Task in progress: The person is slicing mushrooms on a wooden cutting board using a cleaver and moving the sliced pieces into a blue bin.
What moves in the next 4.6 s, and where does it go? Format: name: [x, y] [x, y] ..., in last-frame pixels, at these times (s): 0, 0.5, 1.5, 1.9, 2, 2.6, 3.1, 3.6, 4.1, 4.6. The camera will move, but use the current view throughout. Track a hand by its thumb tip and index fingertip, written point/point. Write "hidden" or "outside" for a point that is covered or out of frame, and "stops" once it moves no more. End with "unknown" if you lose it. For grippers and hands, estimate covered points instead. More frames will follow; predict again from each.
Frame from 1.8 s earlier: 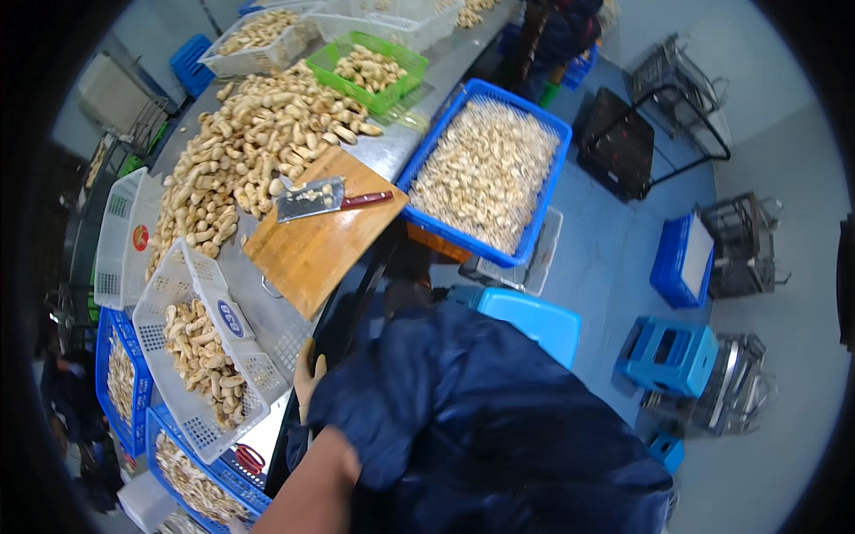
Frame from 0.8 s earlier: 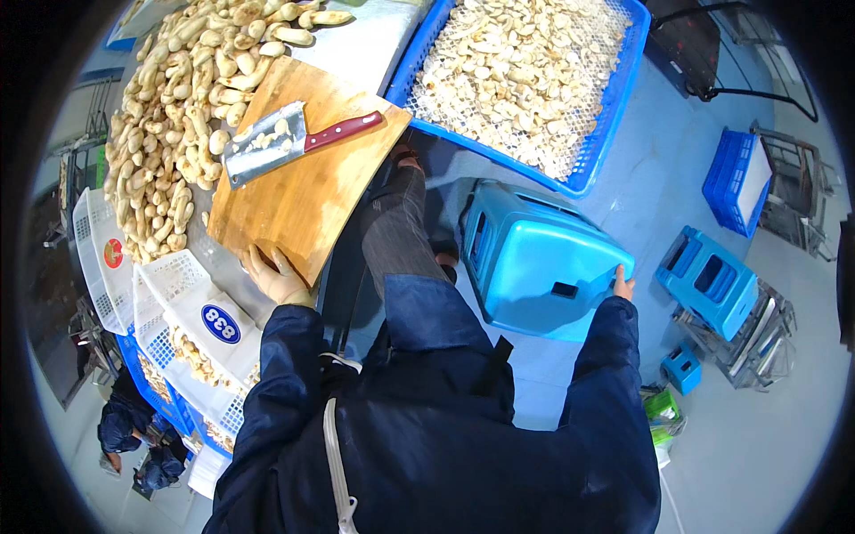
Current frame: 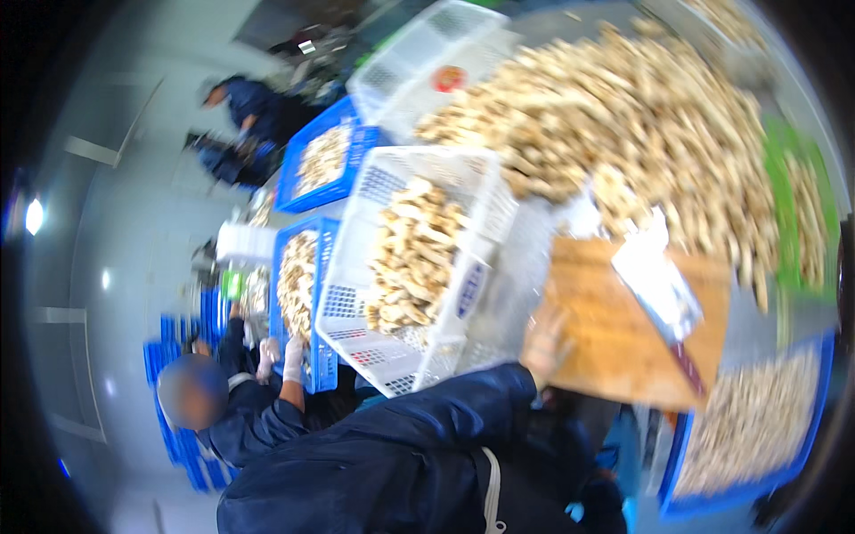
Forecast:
left hand: [572, 341]/[570, 312] [583, 345]/[578, 316] [583, 347]/[581, 319] [585, 347]/[583, 319] [586, 347]/[583, 319] [585, 337]/[583, 310] [578, 348]/[570, 322] [555, 361]/[543, 340] [546, 373]/[529, 356] [542, 387]/[523, 372]

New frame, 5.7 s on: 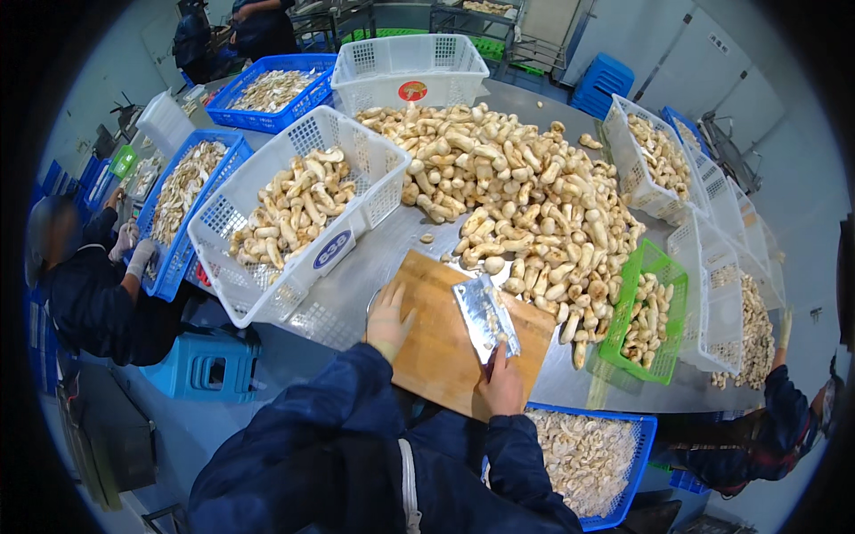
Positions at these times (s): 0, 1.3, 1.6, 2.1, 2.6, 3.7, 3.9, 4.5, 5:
cleaver with red handle: [489, 326] [530, 360] [534, 357] [500, 363] [460, 371] [517, 366] [516, 369] [511, 375] [528, 376]
pale whole mushroom: hidden hidden [481, 253] [428, 350] [431, 337] hidden hidden hidden hidden
pale whole mushroom: hidden hidden hidden hidden hidden hidden hidden [431, 256] [619, 311]
left hand: [412, 313]/[401, 285] [513, 207]/[511, 188] [486, 261]/[496, 245] [421, 351]/[434, 343] [424, 314]/[429, 337] [421, 247]/[432, 232] [436, 255]/[447, 238] [445, 257]/[456, 256] [619, 316]/[621, 290]
right hand: [486, 373]/[505, 345] [509, 399]/[516, 393] [510, 393]/[525, 382] [488, 400]/[490, 408] [454, 408]/[454, 415] [503, 410]/[502, 419] [495, 418]/[500, 413] [485, 421]/[491, 422] [494, 420]/[508, 419]

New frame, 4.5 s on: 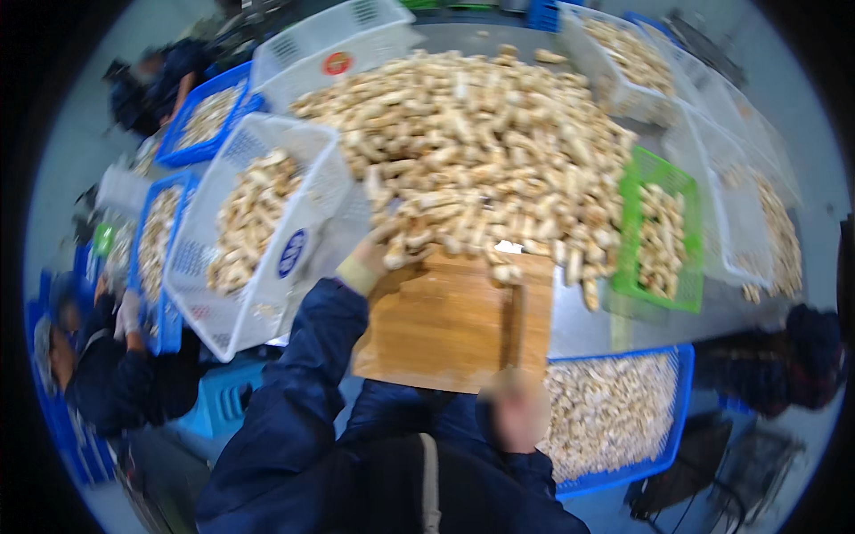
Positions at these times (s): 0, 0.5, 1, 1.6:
pale whole mushroom: [387, 230] [618, 236] hidden hidden
left hand: [401, 226]/[415, 220] [619, 242]/[615, 209] [432, 156]/[425, 148] [402, 213]/[399, 183]
right hand: [499, 389]/[506, 388] [507, 386]/[523, 382] [506, 389]/[513, 386] [510, 387]/[510, 387]

